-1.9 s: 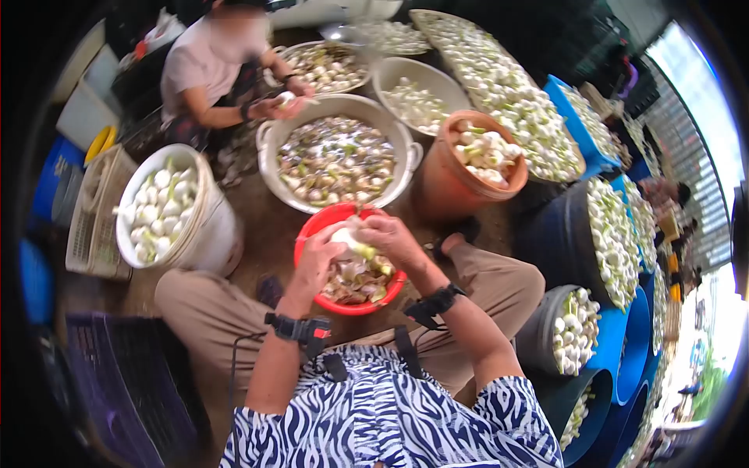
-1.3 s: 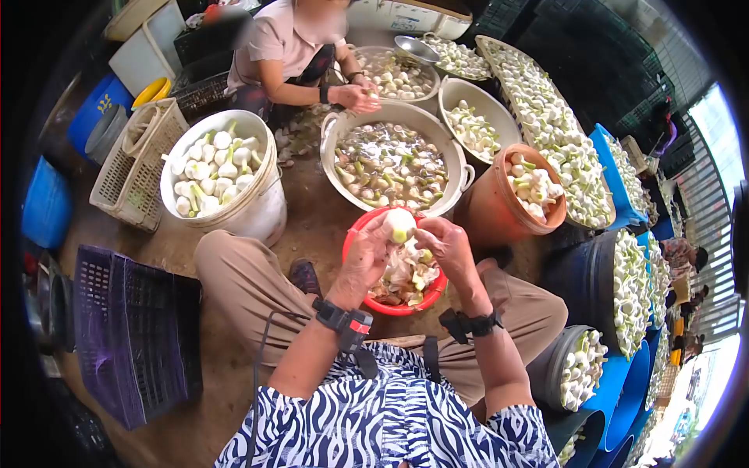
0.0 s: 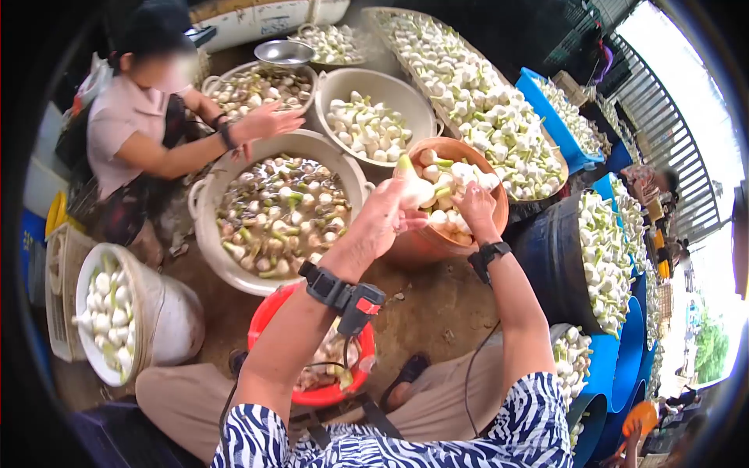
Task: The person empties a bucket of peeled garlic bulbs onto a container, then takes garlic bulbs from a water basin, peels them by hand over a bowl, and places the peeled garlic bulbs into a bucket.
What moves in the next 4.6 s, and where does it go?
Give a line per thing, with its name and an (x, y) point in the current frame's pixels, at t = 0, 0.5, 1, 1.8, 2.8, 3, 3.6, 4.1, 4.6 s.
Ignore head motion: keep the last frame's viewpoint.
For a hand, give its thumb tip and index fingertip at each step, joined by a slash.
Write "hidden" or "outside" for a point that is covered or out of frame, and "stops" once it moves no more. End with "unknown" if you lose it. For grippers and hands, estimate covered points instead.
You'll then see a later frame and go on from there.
orange plastic bucket: (445, 201) (445, 201) (445, 201) (464, 212) (611, 227) (647, 194) (630, 221) (631, 226) (639, 216)
left hand: (408, 171)/(418, 178) (409, 188)/(395, 183) (377, 209)/(375, 218) (378, 261)/(389, 271) (505, 220)/(512, 229) (620, 134)/(621, 136) (683, 196)/(683, 188) (684, 218)/(687, 211) (694, 199)/(695, 196)
right hand: (461, 189)/(468, 187) (465, 249)/(457, 249) (430, 211)/(439, 209) (480, 248)/(481, 243) (674, 205)/(664, 211) (697, 211)/(688, 216) (633, 288)/(627, 280) (630, 295)/(625, 284) (635, 288)/(631, 278)

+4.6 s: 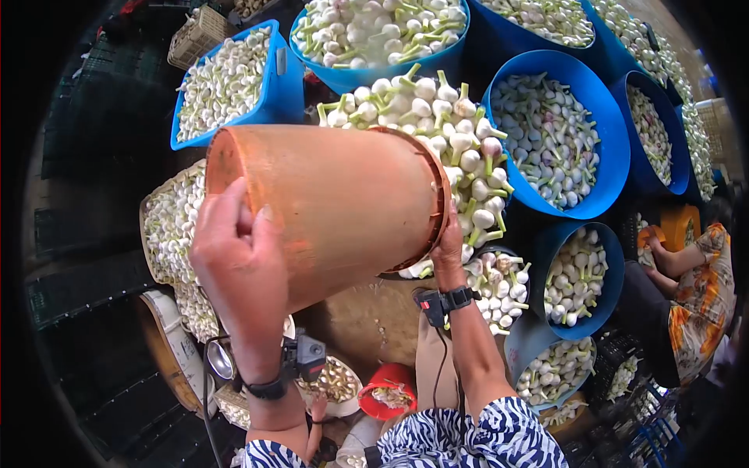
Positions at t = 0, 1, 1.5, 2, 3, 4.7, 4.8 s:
orange plastic bucket: (330, 213) (317, 190) (285, 218) (236, 313) (318, 341) stops
left hand: (261, 213)/(250, 179) (344, 190)/(330, 142) (182, 275)/(154, 235) (187, 409)/(190, 395) (346, 364)/(346, 362) (350, 249)/(326, 223) (363, 243)/(338, 216)
right hand: (452, 199)/(436, 188) (455, 180)/(438, 163) (439, 184)/(417, 175) (292, 290)/(304, 301) (381, 198)/(374, 189) (389, 325)/(386, 305) (388, 317)/(388, 305)

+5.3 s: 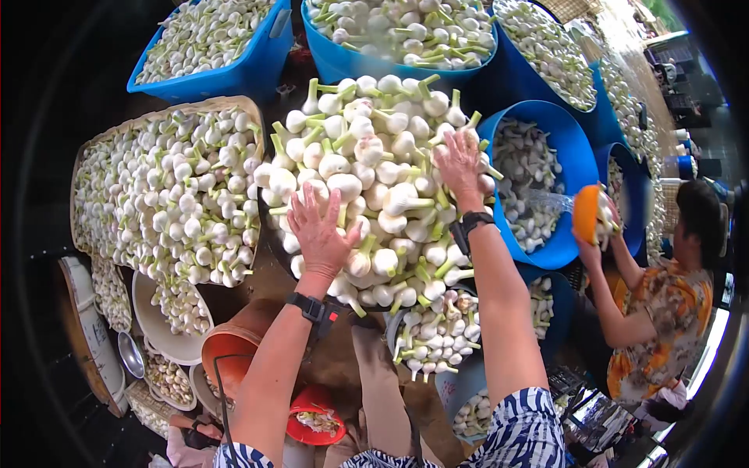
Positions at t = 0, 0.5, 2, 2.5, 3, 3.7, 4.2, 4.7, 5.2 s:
orange plastic bucket: (243, 349) (243, 349) (243, 349) (243, 349) (243, 349) (244, 333) (241, 357) stops
garlic bulb with green stem: hidden hidden hidden hidden hidden hidden hidden (242, 412) (279, 448)
left hand: (356, 223)/(337, 186) (349, 227)/(335, 192) (351, 262)/(332, 228) (331, 183)/(309, 158) (292, 336)/(271, 323) (270, 445)/(265, 441) (258, 412)/(252, 410) (235, 413)/(238, 408) (269, 447)/(278, 445)
right hand: (439, 149)/(454, 130) (418, 159)/(430, 139) (439, 235)/(457, 211) (363, 138)/(370, 109) (340, 209)/(342, 179) (250, 332)/(255, 326) (228, 393)/(227, 388) (243, 411)/(243, 409) (283, 448)/(283, 448)

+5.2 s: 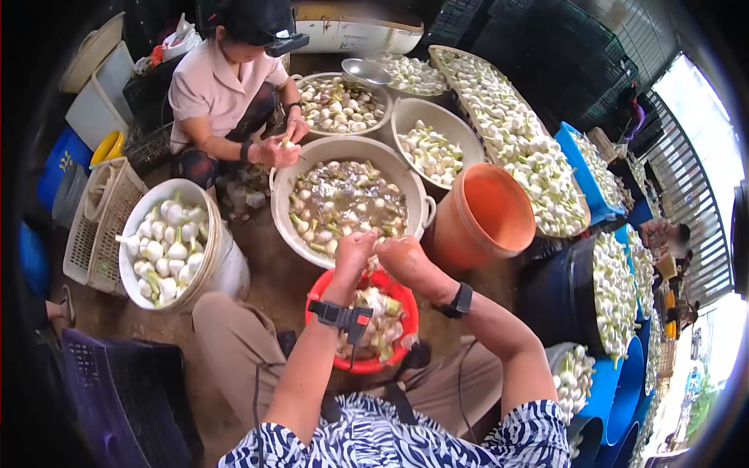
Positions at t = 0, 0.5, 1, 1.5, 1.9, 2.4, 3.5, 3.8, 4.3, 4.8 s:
garlic bulb with green stem: (374, 247) (390, 305) (389, 312) (387, 305) (369, 289) (490, 218) hidden hidden hidden hidden
garlic bulb with green stem: hidden hidden hidden hidden hidden hidden (352, 223) (373, 253) (378, 300) (357, 313)
left hand: (374, 227)/(372, 246) (388, 289)/(392, 286) (394, 308)/(398, 299) (372, 301)/(384, 288) (351, 283)/(360, 274) (360, 289)/(363, 283) (339, 239)/(331, 220) (368, 258)/(364, 242) (377, 299)/(374, 282) (349, 300)/(362, 294)
right hand: (385, 253)/(386, 254) (405, 300)/(405, 303) (399, 306)/(395, 309) (411, 296)/(408, 298) (385, 313)/(385, 291) (492, 217)/(493, 216) (358, 210)/(354, 222) (385, 247)/(381, 246) (397, 296)/(402, 300) (375, 312)/(371, 301)

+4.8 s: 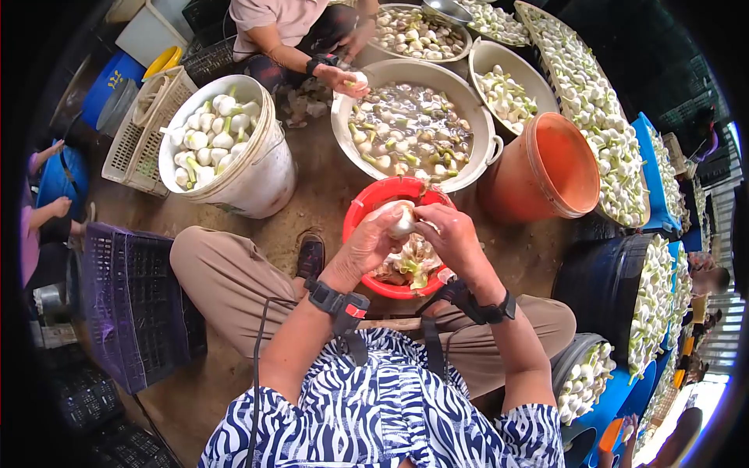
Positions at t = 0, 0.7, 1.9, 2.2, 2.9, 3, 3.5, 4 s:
garlic bulb with green stem: (400, 219) (412, 220) (410, 207) (263, 100) hidden hidden hidden hidden
garlic bulb with green stem: hidden hidden hidden hidden (399, 144) (396, 143) (412, 186) (407, 196)
left hand: (394, 202)/(410, 201) (404, 210)/(422, 197) (391, 188)/(401, 195) (389, 195)/(386, 184) (377, 133)/(376, 137) (384, 126)/(386, 136) (412, 169)/(410, 182) (415, 193)/(421, 186)
right hand: (421, 221)/(419, 208) (443, 205)/(439, 208) (409, 205)/(408, 196) (301, 119)/(295, 101) (406, 144)/(408, 148) (406, 142)/(405, 148) (417, 188)/(418, 185) (421, 208)/(423, 210)

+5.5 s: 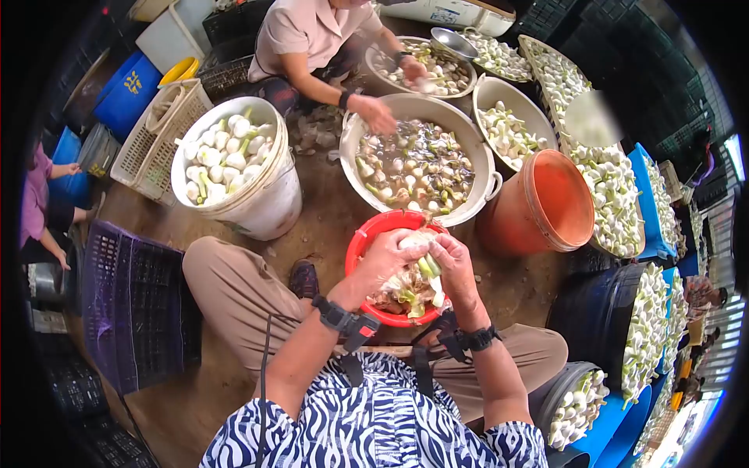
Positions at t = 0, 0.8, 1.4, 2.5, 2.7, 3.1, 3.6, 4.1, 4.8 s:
garlic bulb with green stem: (418, 246) (410, 234) (431, 238) hidden hidden hidden hidden hidden hidden
garlic bulb with green stem: hidden hidden hidden (430, 173) (419, 192) (400, 224) (410, 242) (421, 253) (409, 230)
left hand: (419, 242)/(424, 232) (403, 229)/(409, 215) (417, 252)/(424, 240) (418, 166)/(416, 167) (415, 175)/(421, 178) (389, 205)/(388, 199) (419, 238)/(411, 225) (421, 250)/(425, 229) (400, 230)/(409, 215)
right hand: (431, 239)/(424, 241) (429, 235)/(430, 239) (444, 226)/(440, 229) (436, 159)/(433, 175) (428, 178)/(432, 188) (429, 237)/(426, 230) (423, 252)/(425, 249) (435, 245)/(431, 248) (429, 251)/(431, 243)

